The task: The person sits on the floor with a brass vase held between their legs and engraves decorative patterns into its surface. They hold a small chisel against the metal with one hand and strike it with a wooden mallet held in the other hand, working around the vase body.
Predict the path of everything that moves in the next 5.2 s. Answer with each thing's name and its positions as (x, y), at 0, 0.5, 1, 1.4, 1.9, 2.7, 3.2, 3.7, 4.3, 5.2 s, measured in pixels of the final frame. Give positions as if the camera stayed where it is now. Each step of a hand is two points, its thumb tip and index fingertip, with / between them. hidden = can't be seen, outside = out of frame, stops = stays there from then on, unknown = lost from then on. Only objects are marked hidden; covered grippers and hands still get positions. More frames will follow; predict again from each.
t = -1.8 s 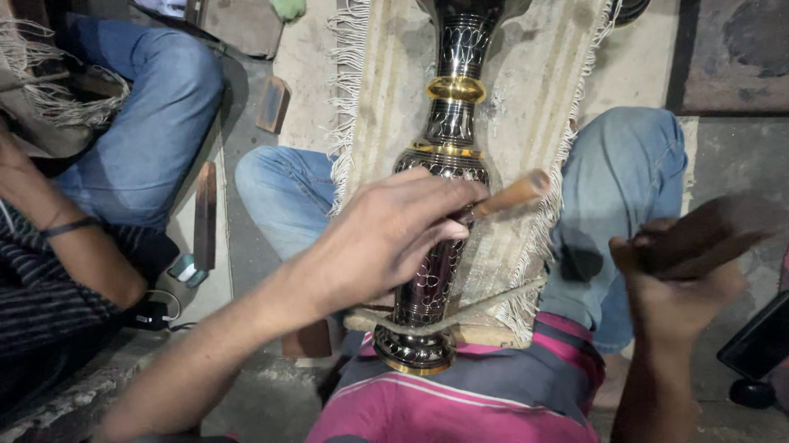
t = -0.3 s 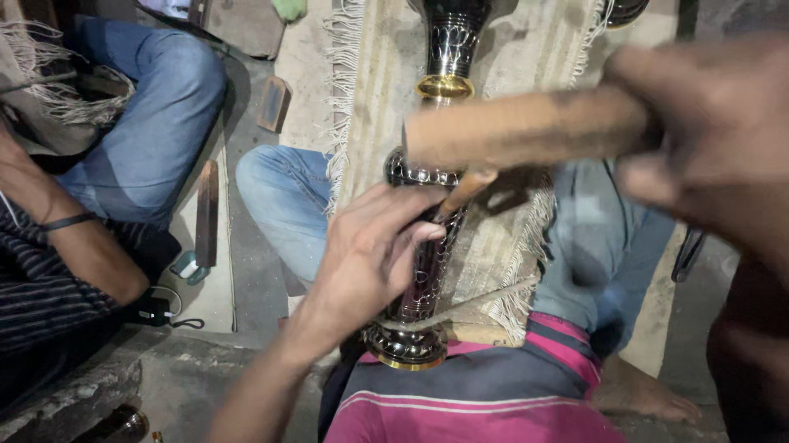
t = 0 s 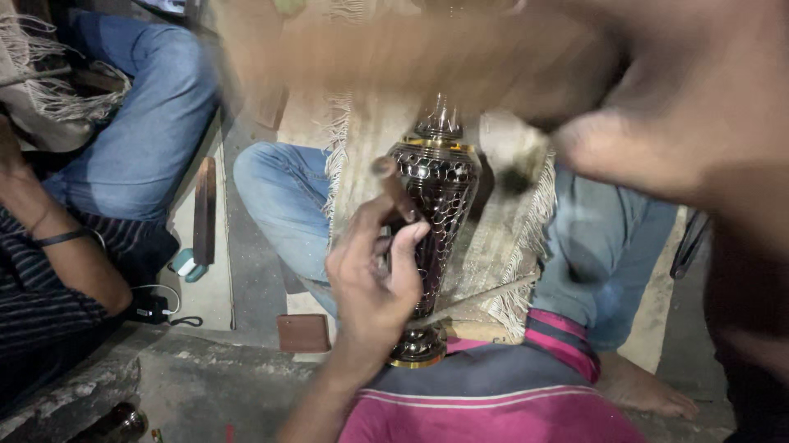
small chisel with wooden handle: (397, 191) (389, 220) (448, 190) (433, 181) (498, 192) (527, 260) (496, 198) (503, 210) (436, 205) (455, 208)
wooden stick mallet: (425, 62) (360, 170) (594, 46) (704, 55) (706, 132) (626, 269) (693, 204) (625, 199) (510, 144) (476, 107)
left hand: (416, 225)/(402, 200) (411, 232)/(394, 218) (435, 226)/(428, 190) (438, 220)/(426, 183) (455, 228)/(470, 191) (461, 246)/(505, 234) (458, 230)/(472, 191) (457, 238)/(480, 197) (430, 226)/(425, 203) (438, 242)/(439, 209)
right hand: (568, 134)/(545, 64) (515, 151)/(468, 74) (590, 142)/(579, 39) (613, 142)/(611, 101) (613, 156)/(638, 147) (597, 249)/(627, 243) (604, 219)/(635, 220) (619, 213)/(654, 204) (588, 165)/(595, 121) (578, 182)/(547, 87)

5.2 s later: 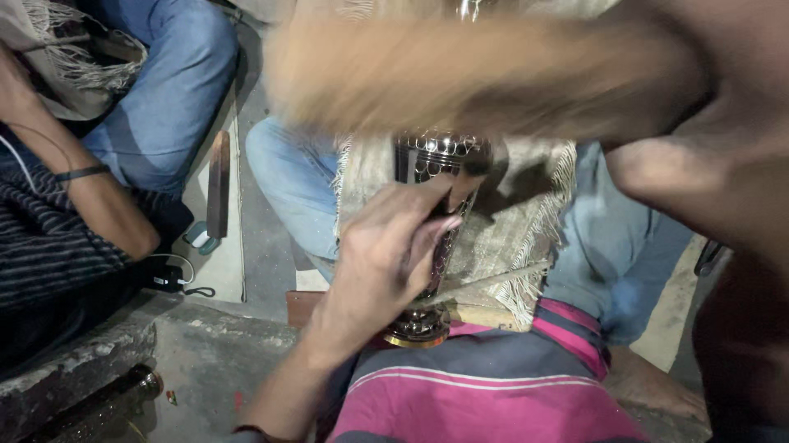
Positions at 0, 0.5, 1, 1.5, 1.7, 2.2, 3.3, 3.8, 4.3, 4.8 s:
small chisel with wooden handle: (460, 190) (496, 187) (540, 227) (522, 190) (500, 196) (522, 203) (486, 199) (388, 225) (421, 213) (458, 200)
wooden stick mallet: (487, 76) (748, 122) (641, 243) (677, 258) (671, 239) (677, 170) (720, 138) (403, 170) (379, 194) (709, 123)
left hand: (440, 225)/(442, 189) (447, 225)/(472, 178) (461, 226)/(524, 209) (474, 222)/(500, 185) (467, 227)/(477, 188) (460, 230)/(491, 194) (442, 232)/(457, 199) (411, 233)/(397, 217) (425, 241)/(409, 215) (441, 232)/(446, 200)
right hand: (595, 165)/(568, 55) (637, 157)/(661, 122) (616, 237)/(645, 245) (585, 251)/(616, 250) (576, 248)/(604, 236) (629, 205)/(660, 197) (591, 170)/(628, 131) (563, 185)/(547, 113) (543, 213)/(524, 106) (577, 153)/(613, 94)

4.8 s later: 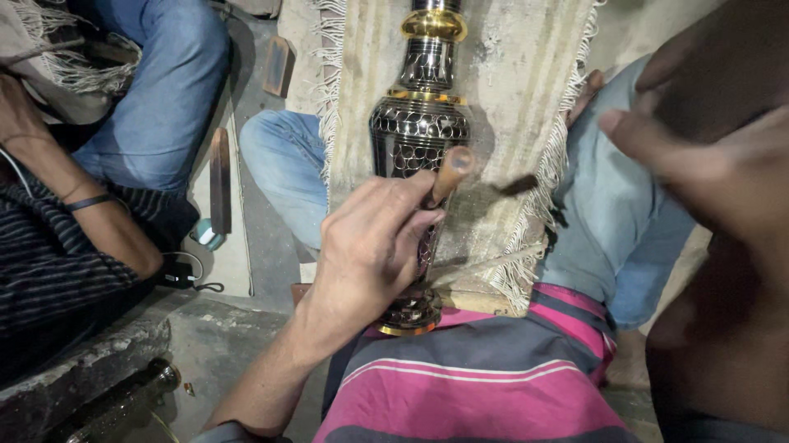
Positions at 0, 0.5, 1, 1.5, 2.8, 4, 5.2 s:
small chisel with wooden handle: (448, 178) (514, 197) (526, 261) (487, 196) (510, 223) hidden (451, 192)
wooden stick mallet: (721, 74) (645, 170) (698, 293) (671, 211) (626, 218) (318, 208) (677, 134)
left hand: (432, 213)/(434, 178) (416, 233)/(474, 189) (442, 237)/(505, 230) (442, 230)/(467, 193) (435, 240)/(489, 206) (400, 240)/(382, 225) (429, 231)/(433, 193)
right hand: (572, 118)/(611, 48) (626, 193)/(657, 164) (597, 239)/(646, 231) (582, 228)/(607, 210) (589, 210)/(620, 202) (531, 193)/(496, 123) (616, 196)/(617, 153)

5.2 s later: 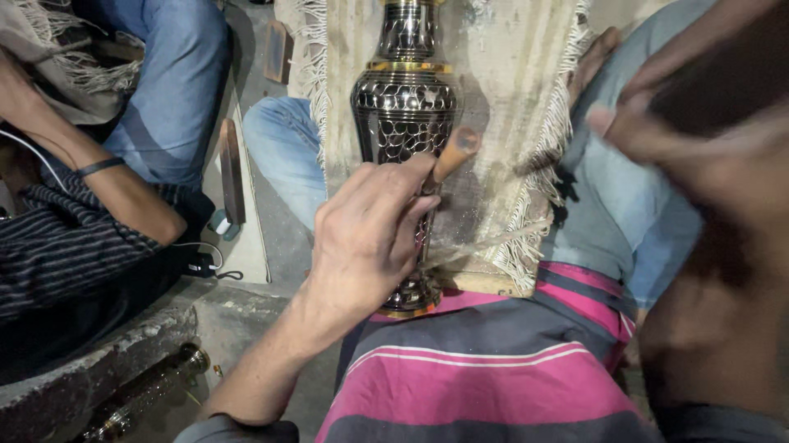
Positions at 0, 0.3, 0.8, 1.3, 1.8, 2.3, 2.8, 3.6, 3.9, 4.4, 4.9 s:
small chisel with wooden handle: (450, 158) (480, 160) (517, 202) (511, 250) (498, 186) (512, 207) (507, 199) (382, 211) (420, 201) (497, 181) (518, 210)
wooden stick mallet: (721, 74) (602, 119) (700, 228) (607, 263) (702, 182) (696, 222) (631, 175) (400, 149) (421, 149) (711, 125) (638, 215)
left hand: (428, 203)/(428, 159) (433, 207)/(448, 165) (435, 224)/(484, 190) (443, 222)/(488, 216) (414, 231)/(459, 178) (437, 223)/(488, 192) (409, 230)/(470, 185) (401, 217)/(378, 205) (403, 214)/(381, 197) (440, 222)/(462, 184) (429, 237)/(487, 192)
right hand: (644, 156)/(645, 104) (596, 167)/(644, 150) (590, 210)/(622, 200) (591, 215)/(615, 219) (598, 203)/(628, 207) (604, 200)/(631, 201) (608, 210)/(640, 187) (570, 118)/(540, 68) (563, 160)/(527, 76) (625, 170)/(687, 138) (599, 206)/(632, 189)

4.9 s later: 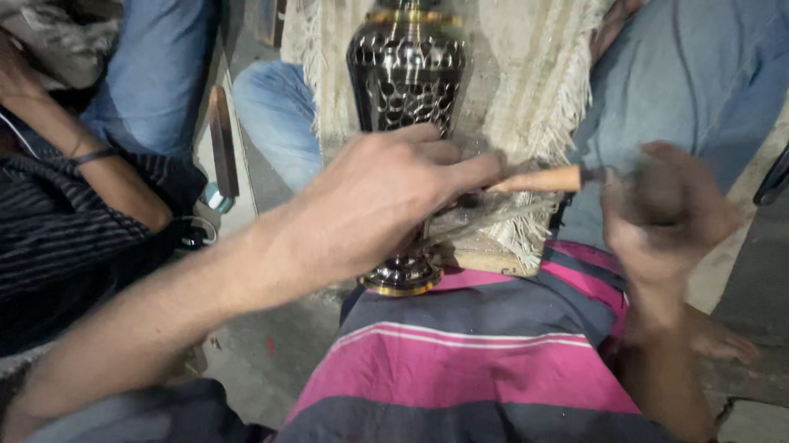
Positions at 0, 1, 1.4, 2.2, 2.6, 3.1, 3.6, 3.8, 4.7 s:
small chisel with wooden handle: (530, 181) (520, 214) (521, 227) (521, 199) (468, 149) (388, 181) (377, 183) (372, 184) (373, 160)
wooden stick mallet: (653, 191) (706, 198) (694, 251) (675, 185) (748, 57) (378, 109) (315, 155) (294, 127) (371, 64)
left hand: (430, 210)/(497, 161) (431, 196)/(495, 186) (437, 202)/(495, 197) (422, 201)/(484, 173) (409, 198)/(432, 149) (406, 198)/(393, 181) (395, 212)/(377, 190) (397, 196)/(371, 179) (391, 184)/(375, 172)
right hand: (612, 181)/(649, 163) (605, 188)/(632, 188) (613, 186)/(671, 176) (644, 173)/(703, 158) (621, 113)/(682, 24) (621, 122)/(577, 33) (491, 141)/outside (519, 130)/outside (544, 67)/outside

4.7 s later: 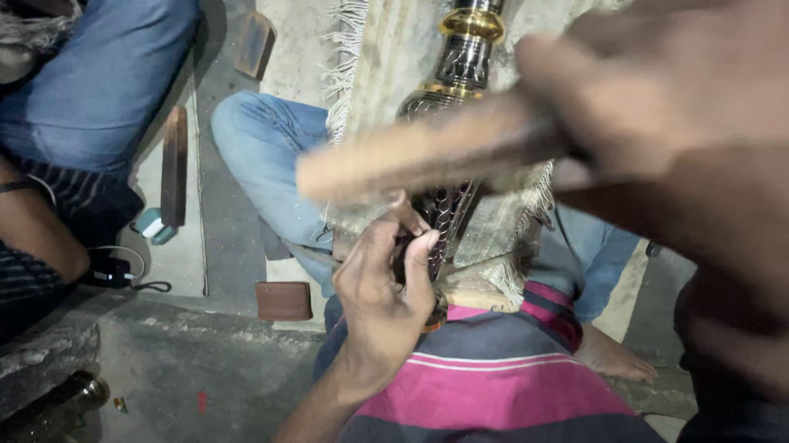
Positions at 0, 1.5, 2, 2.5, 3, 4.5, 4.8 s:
small chisel with wooden handle: (408, 215) (529, 250) (490, 214) (407, 211) (380, 227) (384, 198) (469, 218)
wooden stick mallet: (432, 148) (623, 250) (710, 133) (416, 117) (391, 170) (513, 110) (666, 203)
left hand: (420, 235)/(410, 226) (437, 234)/(522, 223) (441, 238)/(465, 207) (417, 229)/(406, 211) (410, 235)/(391, 230) (424, 237)/(411, 211) (428, 244)/(449, 204)
right hand: (558, 171)/(535, 88) (587, 229)/(612, 221) (602, 187)/(629, 155) (547, 172)/(528, 108) (552, 174)/(516, 87) (614, 154)/(600, 97) (545, 206)/(580, 171)

